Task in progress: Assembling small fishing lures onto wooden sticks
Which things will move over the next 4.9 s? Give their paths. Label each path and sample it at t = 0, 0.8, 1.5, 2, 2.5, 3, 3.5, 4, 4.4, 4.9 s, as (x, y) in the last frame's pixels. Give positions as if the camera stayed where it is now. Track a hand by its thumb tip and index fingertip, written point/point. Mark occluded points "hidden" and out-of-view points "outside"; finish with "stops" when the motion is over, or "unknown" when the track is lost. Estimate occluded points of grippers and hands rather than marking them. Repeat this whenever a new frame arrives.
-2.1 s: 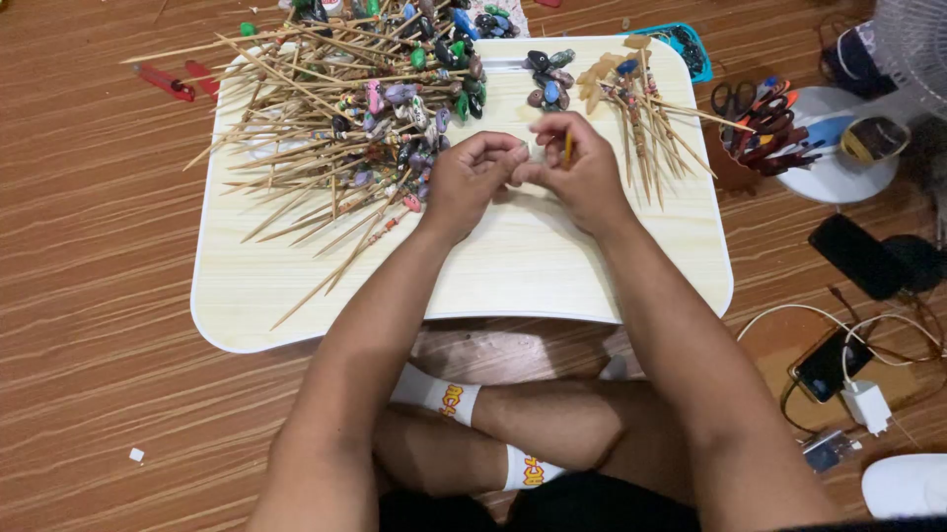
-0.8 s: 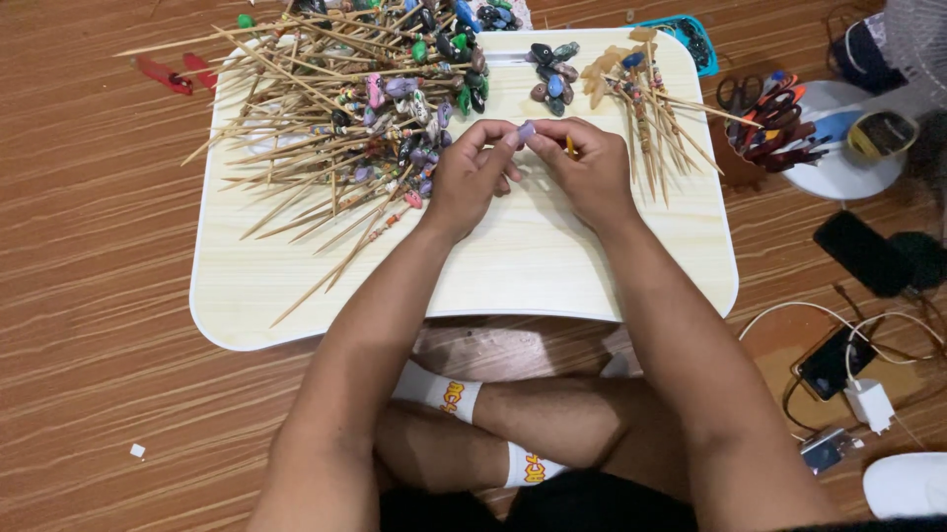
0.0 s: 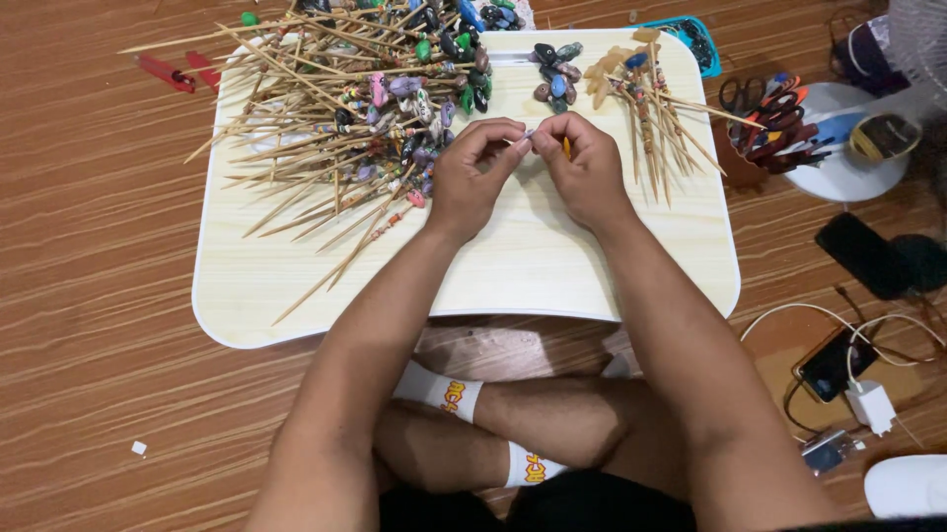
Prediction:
small purple fishing lure: (528, 134) (533, 140) (535, 135) (535, 141) (534, 134) (532, 138) (536, 142) (556, 141) (566, 145) (559, 154)
thin yellow-orange hand tool: (565, 146) (567, 154) (577, 147) (571, 146) (584, 143) (567, 152) (581, 150) (602, 159) (605, 162) (605, 168)
left hand: (529, 144)/(526, 138) (532, 151)/(529, 141) (530, 148)/(529, 130) (536, 155)/(534, 146) (535, 153)/(525, 131) (533, 149)/(527, 138) (529, 149)/(523, 135) (549, 154)/(552, 128) (559, 156)/(568, 140) (549, 166)/(554, 141)
right hand: (537, 138)/(533, 145) (536, 143)/(535, 136) (538, 137)/(538, 121) (535, 140)/(536, 136) (545, 134)/(542, 121) (531, 144)/(535, 129) (548, 141)/(546, 129) (566, 152)/(563, 140) (566, 154)/(569, 141) (563, 160)/(565, 147)

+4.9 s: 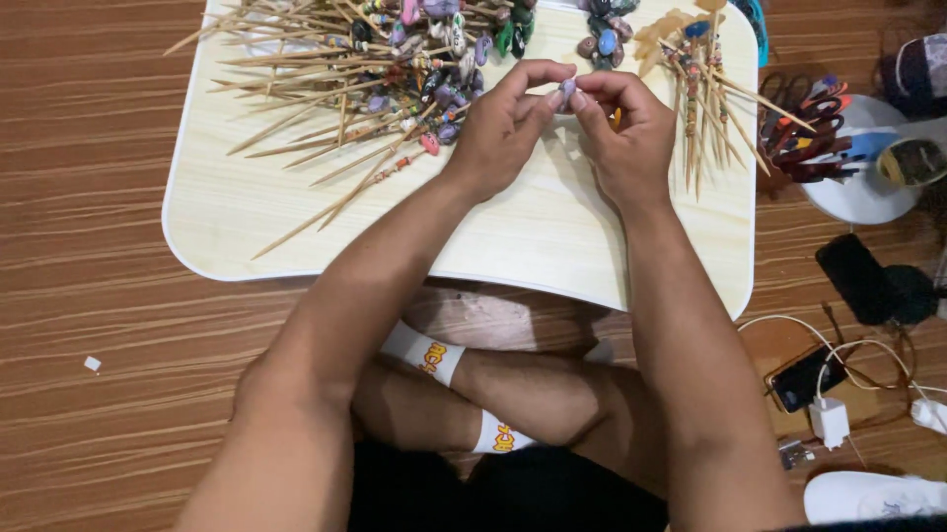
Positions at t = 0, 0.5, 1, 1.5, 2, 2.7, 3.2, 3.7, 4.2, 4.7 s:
small purple fishing lure: (567, 92) (578, 86) (578, 86) (574, 89) (582, 87) (582, 87) (579, 84) (578, 92) (583, 89) (616, 66)
thin yellow-orange hand tool: (617, 117) (622, 117) (617, 112) (629, 113) (629, 106) (631, 104) (625, 114) (613, 111) (625, 101) (645, 95)
left hand: (553, 105)/(564, 74) (570, 105)/(576, 85) (569, 98)/(570, 93) (572, 112)/(572, 75) (571, 112)/(577, 76) (573, 110)/(577, 76) (568, 103)/(579, 65) (569, 102)/(577, 78) (574, 107)/(579, 78) (556, 105)/(565, 85)
right hand: (571, 100)/(575, 84) (579, 95)/(581, 82) (583, 90)/(581, 83) (585, 102)/(586, 76) (598, 94)/(585, 74) (598, 88)/(584, 91) (582, 93)/(585, 82) (581, 88)/(583, 86) (596, 92)/(579, 90) (609, 72)/(618, 54)

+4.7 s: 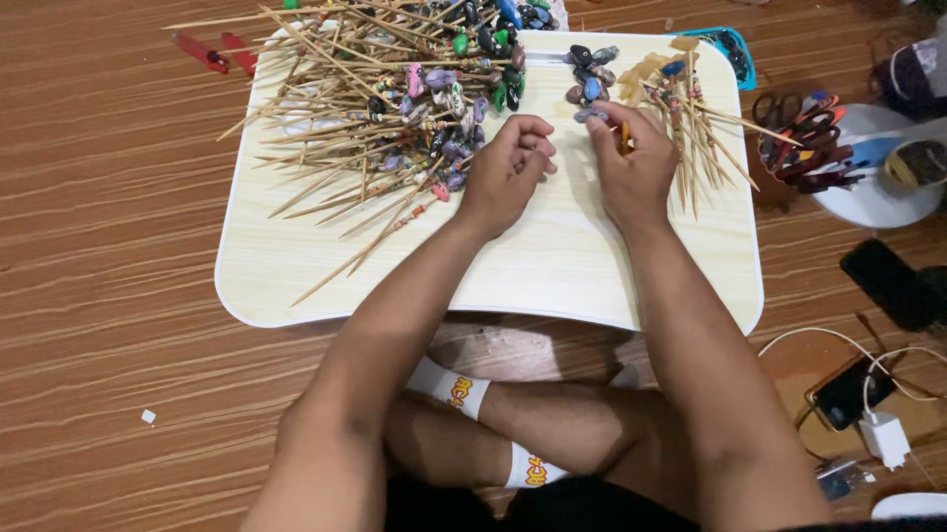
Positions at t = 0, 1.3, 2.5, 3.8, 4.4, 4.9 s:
thin yellow-orange hand tool: (624, 136) hidden (594, 86) (597, 144) (564, 163) (566, 169)
small green fishing lure: hidden hidden (555, 107) (538, 145) stops
wooden stick with dark blue-grey tip: hidden hidden (495, 71) (607, 60) (635, 81) (644, 102)
left hand: (544, 151)/(550, 134) (508, 177)/(515, 185) (510, 165)/(511, 149) (547, 148)/(540, 115) (547, 162)/(542, 135) (547, 159)/(544, 136)
right hand: (589, 119)/(595, 103) (507, 128)/(488, 101) (566, 97)/(567, 62) (597, 149)/(586, 116) (547, 161)/(555, 155) (551, 165)/(555, 154)

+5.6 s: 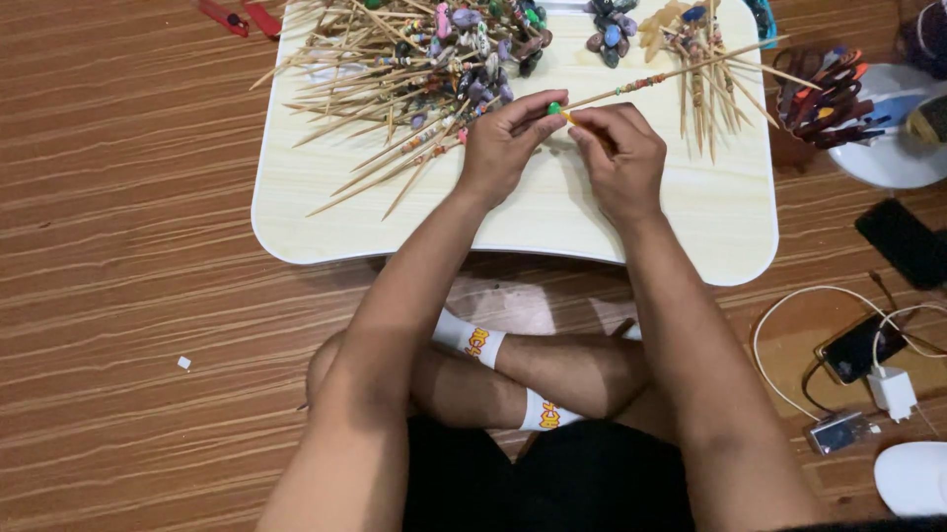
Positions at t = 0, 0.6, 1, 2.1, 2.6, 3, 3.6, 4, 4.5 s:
thin yellow-orange hand tool: (580, 126) (584, 134) (585, 133) (582, 136) (575, 134) (583, 127) (596, 115) (604, 107) hidden
small green fishing lure: (555, 108) (567, 118) (571, 116) (572, 126) (577, 121) (581, 116) (574, 129) (563, 107) (575, 121)
wooden stick with dark blue-grey tip: (666, 75) (668, 142) (645, 132) (629, 198) (650, 145) (634, 126) (624, 132) (585, 65) (648, 83)
left hand: (561, 124)/(563, 96) (569, 126)/(576, 96) (571, 126)/(577, 99) (572, 122)/(586, 115) (571, 124)/(573, 115) (591, 139)/(586, 105) (581, 141)/(591, 120) (566, 116)/(561, 100) (586, 136)/(575, 119)
right hand: (573, 132)/(574, 118) (580, 139)/(579, 137) (582, 136)/(580, 140) (584, 150)/(580, 144) (578, 140)/(573, 140) (573, 131)/(583, 112) (584, 131)/(580, 121) (613, 106)/(597, 108) (571, 139)/(577, 128)

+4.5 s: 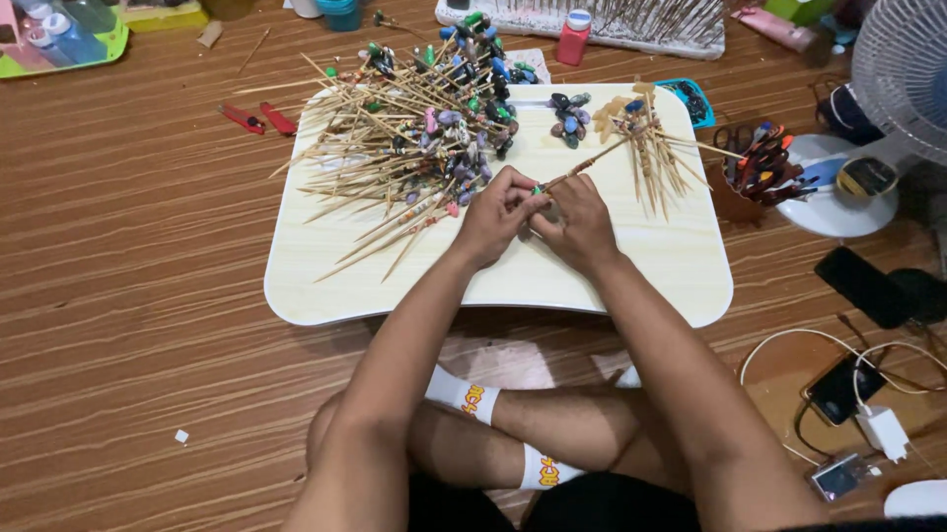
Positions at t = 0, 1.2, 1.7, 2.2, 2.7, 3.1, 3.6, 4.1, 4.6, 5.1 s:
thin yellow-orange hand tool: hidden (577, 197) (594, 195) (589, 195) (606, 185) (553, 194) (619, 176) (615, 173) (567, 198) (574, 195)
small green fishing lure: (537, 191) (560, 199) (560, 200) (562, 205) (581, 185) hidden hidden hidden (545, 190) (548, 191)
wooden stick with dark blue-grey tip: (592, 160) (532, 141) (530, 145) (534, 147) (544, 145) (535, 176) (635, 144) (628, 143) (633, 161) (633, 161)
left hand: (546, 202)/(537, 189) (550, 199)/(560, 170) (554, 206)/(561, 191) (562, 213)/(565, 186) (535, 185)/(525, 176) (480, 174)/(483, 154) (520, 173)/(512, 148) (539, 187)/(535, 175) (552, 202)/(540, 185) (561, 214)/(545, 187)
right hand: (536, 206)/(540, 197) (561, 203)/(550, 184) (566, 199)/(564, 190) (557, 205)/(559, 198) (580, 186)/(582, 185) (539, 199)/(546, 196) (611, 182)/(625, 178) (607, 165)/(614, 168) (542, 193)/(548, 188) (555, 191)/(551, 190)

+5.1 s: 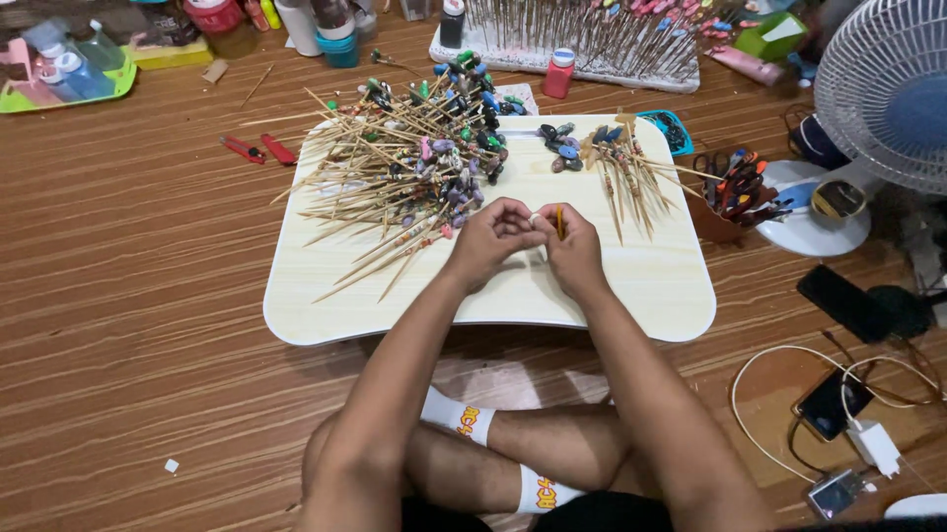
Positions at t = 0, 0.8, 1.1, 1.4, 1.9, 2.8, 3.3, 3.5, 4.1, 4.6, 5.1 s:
thin yellow-orange hand tool: (559, 222) (557, 219) (565, 184) (577, 192) (585, 187) (588, 195) (573, 196) (577, 196) (584, 193) (582, 188) (579, 199)
small green fishing lure: (534, 219) (544, 216) (543, 175) (549, 180) (556, 189) (549, 186) (541, 193) (544, 188) stops
left hand: (547, 240)/(532, 215) (542, 217)/(537, 208) (535, 189)/(535, 175) (542, 187)/(541, 179) (547, 194)/(550, 184) (535, 190)/(538, 190) (548, 198)/(536, 187) (542, 194)/(535, 184) (540, 192)/(540, 181) (536, 190)/(538, 181) (548, 198)/(543, 192)
right hand: (541, 218)/(538, 218) (552, 211)/(544, 216) (555, 179)/(546, 184) (552, 192)/(549, 190) (537, 208)/(558, 159) (546, 195)/(552, 179) (543, 196)/(542, 168) (540, 198)/(541, 180) (550, 194)/(550, 186) (559, 189)/(551, 186) (556, 191)/(555, 193)

